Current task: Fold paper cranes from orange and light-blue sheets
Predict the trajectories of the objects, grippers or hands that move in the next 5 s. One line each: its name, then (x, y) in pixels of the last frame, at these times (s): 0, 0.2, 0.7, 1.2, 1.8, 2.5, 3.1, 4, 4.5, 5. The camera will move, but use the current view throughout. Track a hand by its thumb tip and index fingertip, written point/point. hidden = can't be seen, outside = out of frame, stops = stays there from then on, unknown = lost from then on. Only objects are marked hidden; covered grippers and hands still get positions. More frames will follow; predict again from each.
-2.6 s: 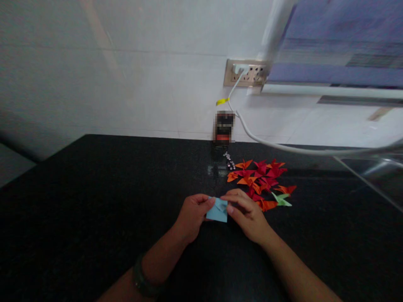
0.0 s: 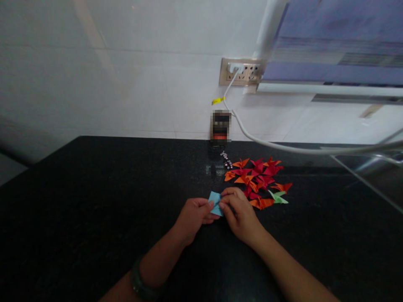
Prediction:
left hand: (217, 202)/(219, 207) (217, 201)/(220, 206) (218, 203)/(221, 212) (217, 204)/(220, 213) (219, 208)/(220, 216) (212, 198)/(215, 195) (220, 203)/(218, 198) (218, 209)/(222, 204) (217, 200)/(219, 208) (215, 197)/(218, 203)
right hand: (224, 206)/(219, 207) (224, 202)/(221, 205) (224, 202)/(221, 204) (221, 202)/(225, 192) (222, 201)/(223, 204) (224, 208)/(218, 204) (225, 205)/(221, 207) (213, 214)/(217, 220) (212, 209)/(214, 215) (221, 205)/(217, 202)

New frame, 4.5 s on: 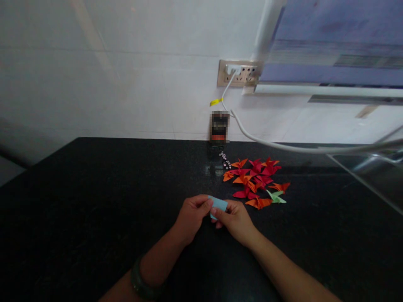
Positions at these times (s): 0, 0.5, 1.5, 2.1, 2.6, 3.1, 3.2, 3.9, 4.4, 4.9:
light-blue origami paper: (218, 206) (212, 208) (210, 208) (212, 211) (212, 210) (219, 205) (219, 206) (216, 209) (217, 214) (216, 215)
left hand: (215, 200)/(218, 208) (213, 197)/(216, 203) (210, 195)/(212, 199) (212, 199)/(214, 201) (213, 200)/(213, 204) (216, 207)/(213, 208) (219, 215)/(217, 211) (218, 206)/(217, 203) (215, 205)/(214, 203) (217, 204)/(216, 209)
right hand: (210, 209)/(212, 215) (219, 205)/(216, 202) (222, 201)/(219, 196) (212, 207)/(215, 215) (210, 209)/(214, 217) (220, 198)/(222, 207) (220, 201)/(222, 208) (218, 205)/(220, 208) (222, 208)/(220, 209) (217, 206)/(218, 206)

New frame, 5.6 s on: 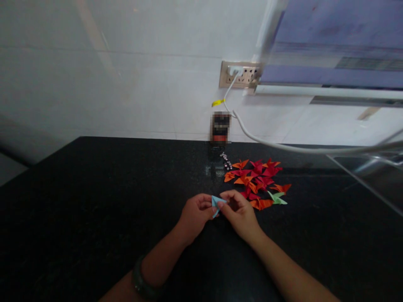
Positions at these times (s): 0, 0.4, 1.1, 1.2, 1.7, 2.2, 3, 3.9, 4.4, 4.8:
light-blue origami paper: (217, 204) (217, 205) (218, 207) (218, 209) (217, 213) (216, 211) (218, 200) (215, 201) (213, 206) (213, 206)
left hand: (222, 209)/(218, 203) (216, 203)/(217, 203) (218, 203)/(220, 201) (218, 205)/(220, 203) (217, 207)/(214, 206) (216, 202)/(216, 206) (218, 207)/(218, 207) (214, 200)/(217, 202) stops
right hand: (219, 204)/(221, 199) (222, 199)/(223, 206) (220, 204)/(222, 203) (219, 204)/(221, 203) (220, 206)/(219, 206) (221, 205)/(217, 201) (225, 196)/(223, 194) (215, 207)/(216, 199) stops

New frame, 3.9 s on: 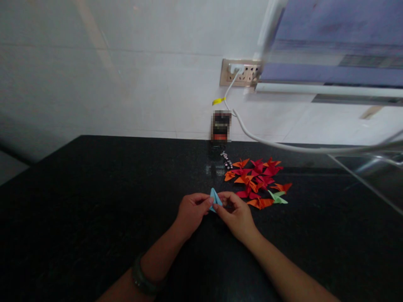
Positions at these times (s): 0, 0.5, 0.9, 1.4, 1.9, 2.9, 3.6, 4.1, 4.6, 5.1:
light-blue origami paper: (215, 200) (213, 205) (213, 205) (214, 205) (214, 205) (217, 201) (216, 200) (214, 200) (212, 204) (216, 215)
left hand: (214, 199)/(217, 201) (215, 200)/(218, 200) (215, 200)/(218, 200) (214, 200)/(217, 199) (214, 198)/(215, 202) (216, 205)/(219, 193) (215, 201)/(218, 199) (214, 202)/(218, 200) (215, 199)/(219, 199) (218, 208)/(221, 197)
right hand: (215, 206)/(216, 198) (216, 203)/(215, 202) (217, 205)/(214, 201) (220, 203)/(214, 202) (222, 203)/(218, 203) (220, 200)/(221, 202) (218, 205)/(214, 204) (217, 209)/(209, 205) (215, 214)/(210, 214) (219, 206)/(220, 199)

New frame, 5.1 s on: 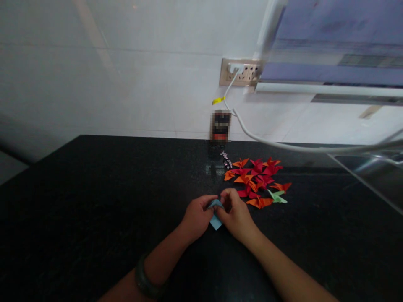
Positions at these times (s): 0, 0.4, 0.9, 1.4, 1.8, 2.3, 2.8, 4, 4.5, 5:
light-blue origami paper: (215, 215) (221, 204) (221, 207) (219, 209) (220, 210) (214, 204) (215, 204) (213, 204) (216, 197) (215, 203)
left hand: (217, 208)/(220, 197) (218, 198)/(220, 195) (217, 198)/(221, 197) (222, 204)/(224, 201) (221, 206)/(221, 196) (216, 200)/(218, 200) (216, 202)/(218, 203) (212, 198)/(213, 197) (215, 199)/(213, 201) (214, 195)/(218, 198)
right hand: (219, 206)/(220, 198) (223, 197)/(220, 202) (224, 198)/(221, 202) (222, 199)/(217, 201) (221, 200)/(216, 202) (218, 198)/(220, 200) (219, 200)/(215, 196) (217, 201)/(222, 214) (220, 199)/(222, 204) (220, 199)/(219, 206)

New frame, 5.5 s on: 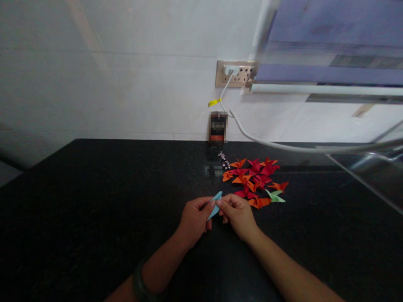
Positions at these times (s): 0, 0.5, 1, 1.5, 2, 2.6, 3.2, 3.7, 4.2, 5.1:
left hand: (217, 201)/(219, 203) (220, 206)/(220, 203) (218, 207)/(218, 193) (216, 208)/(219, 194) (216, 209)/(221, 196) (218, 209)/(220, 194) (216, 204)/(219, 203) (217, 205)/(221, 204) (215, 204)/(214, 193) (217, 202)/(218, 205)
right hand: (218, 201)/(221, 208) (219, 199)/(222, 207) (221, 197)/(222, 204) (221, 197)/(221, 202) (221, 197)/(222, 202) (222, 195)/(224, 203) (218, 199)/(218, 199) (225, 193)/(223, 208) (218, 200)/(220, 204) (222, 195)/(221, 205)

